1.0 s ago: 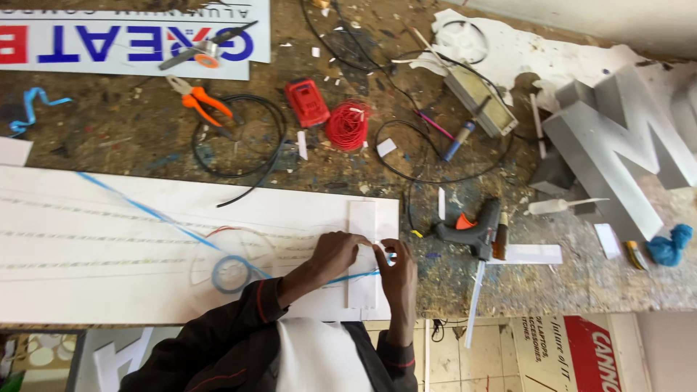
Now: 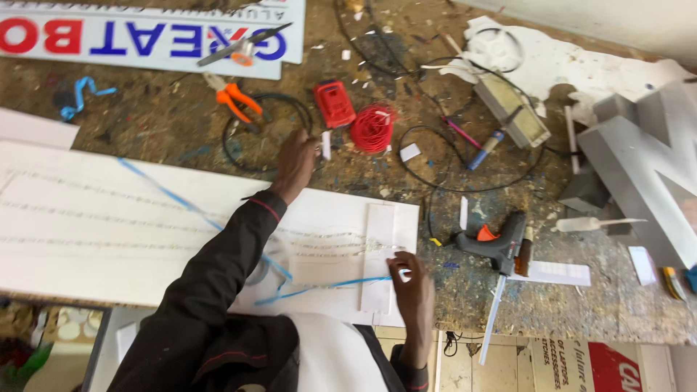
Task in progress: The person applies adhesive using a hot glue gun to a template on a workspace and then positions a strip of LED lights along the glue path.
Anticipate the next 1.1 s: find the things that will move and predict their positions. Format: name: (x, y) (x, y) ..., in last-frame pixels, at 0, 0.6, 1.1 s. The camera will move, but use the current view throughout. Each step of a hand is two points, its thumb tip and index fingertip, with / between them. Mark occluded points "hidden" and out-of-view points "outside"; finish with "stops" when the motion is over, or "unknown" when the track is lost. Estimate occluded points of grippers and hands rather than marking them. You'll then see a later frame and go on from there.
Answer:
white LED strip with blue backing: (370, 252) (382, 258) (395, 247)
left hand: (314, 150)/(318, 146) (378, 259)/(379, 259) (389, 255)/(389, 248)
right hand: (389, 264)/(394, 256) (375, 268)/(388, 254) (414, 259)/(415, 250)

